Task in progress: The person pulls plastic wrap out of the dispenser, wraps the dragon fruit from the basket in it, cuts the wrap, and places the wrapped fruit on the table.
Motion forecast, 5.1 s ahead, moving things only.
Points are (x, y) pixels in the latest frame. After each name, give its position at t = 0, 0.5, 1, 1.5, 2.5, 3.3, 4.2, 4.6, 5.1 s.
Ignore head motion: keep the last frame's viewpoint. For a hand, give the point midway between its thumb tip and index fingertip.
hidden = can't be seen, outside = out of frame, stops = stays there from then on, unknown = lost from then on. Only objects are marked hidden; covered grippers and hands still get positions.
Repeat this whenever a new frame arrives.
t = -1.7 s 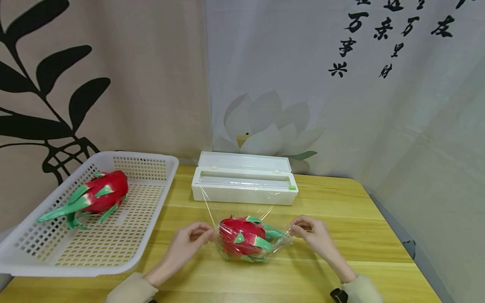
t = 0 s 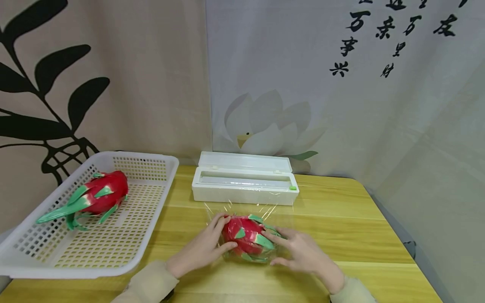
red dragon fruit with green leaves: (248, 237) (249, 228) (250, 220) (253, 217) (251, 218) (251, 222) (251, 223) (248, 227) (248, 227)
clear plastic wrap sheet: (247, 227) (249, 221) (251, 216) (253, 214) (253, 215) (254, 218) (255, 220) (253, 223) (253, 223)
left hand: (231, 229) (234, 217) (235, 210) (239, 208) (238, 215) (237, 213) (239, 208) (248, 193) (266, 182)
right hand: (262, 247) (263, 235) (264, 223) (265, 220) (265, 221) (279, 201) (281, 187) stops

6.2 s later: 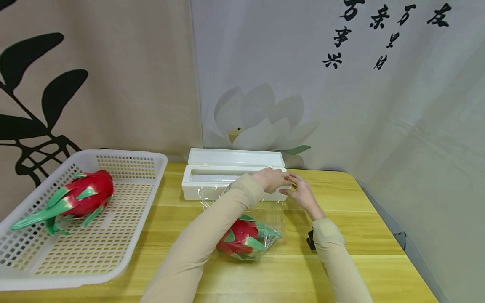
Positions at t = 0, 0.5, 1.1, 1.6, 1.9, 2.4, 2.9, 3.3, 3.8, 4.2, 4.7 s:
left hand: (278, 187) (279, 187) (275, 186) (266, 188) (265, 188) (265, 189) (246, 186) (242, 186) stops

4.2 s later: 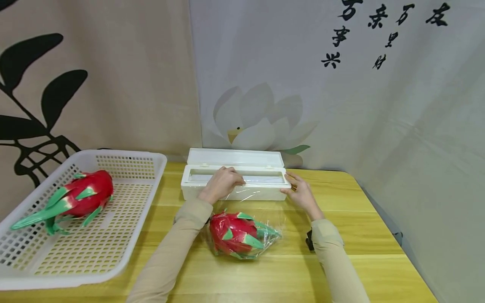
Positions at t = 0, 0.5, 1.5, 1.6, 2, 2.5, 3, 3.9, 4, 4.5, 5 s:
left hand: (239, 184) (238, 184) (224, 183) (223, 182) (213, 182) (193, 182) (184, 180) (191, 184) (190, 184) (186, 193) (188, 211)
right hand: (278, 181) (279, 182) (277, 181) (278, 182) (277, 181) (277, 182) (277, 182) (274, 185) (275, 186) (280, 195) (280, 223)

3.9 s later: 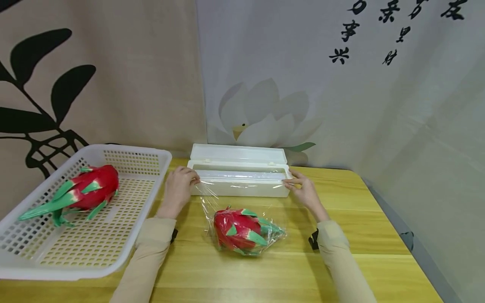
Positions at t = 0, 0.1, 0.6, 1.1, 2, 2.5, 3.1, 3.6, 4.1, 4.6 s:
red dragon fruit with green leaves: (242, 231) (242, 231) (242, 231) (242, 231) (242, 230) (243, 228) (244, 221) stops
left hand: (196, 180) (196, 181) (192, 189) (193, 206) (214, 222) (216, 215) (217, 209) (221, 216) (221, 221) (225, 217)
right hand: (280, 182) (281, 184) (285, 193) (285, 220) (268, 229) (267, 225) (265, 215) (264, 225) (264, 221) (265, 220)

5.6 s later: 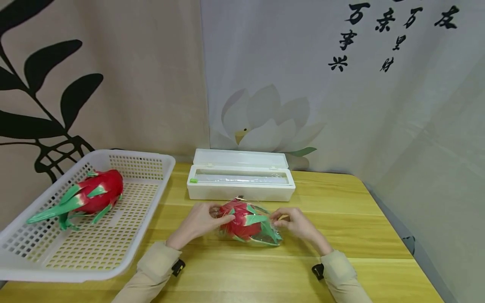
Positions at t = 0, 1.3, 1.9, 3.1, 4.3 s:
left hand: (225, 213) (213, 212) (222, 221) (216, 218) (218, 209)
right hand: (267, 222) (261, 220) (256, 222) (259, 213) (258, 216)

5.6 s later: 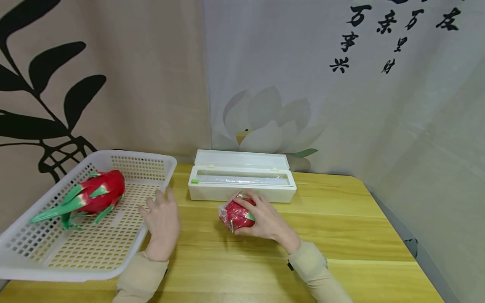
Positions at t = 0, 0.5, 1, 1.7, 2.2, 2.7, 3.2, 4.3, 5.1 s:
red dragon fruit with green leaves: (241, 215) (247, 214) (265, 214) (296, 215) (317, 216) (338, 217) (341, 216) (346, 220) (346, 220)
clear plastic wrap sheet: (239, 215) (246, 214) (264, 214) (296, 215) (317, 216) (337, 217) (341, 217) (347, 223) (347, 223)
white hinged cutter frame of the dispenser: (242, 180) (242, 180) (242, 180) (242, 180) (242, 180) (242, 180) (242, 180) (242, 170) (242, 169)
left hand: (164, 196) (162, 194) (162, 194) (162, 195) (162, 194) (162, 195) (164, 194) (205, 172) (203, 176)
right hand: (230, 215) (237, 211) (254, 209) (285, 208) (307, 206) (329, 205) (333, 205) (273, 176) (272, 178)

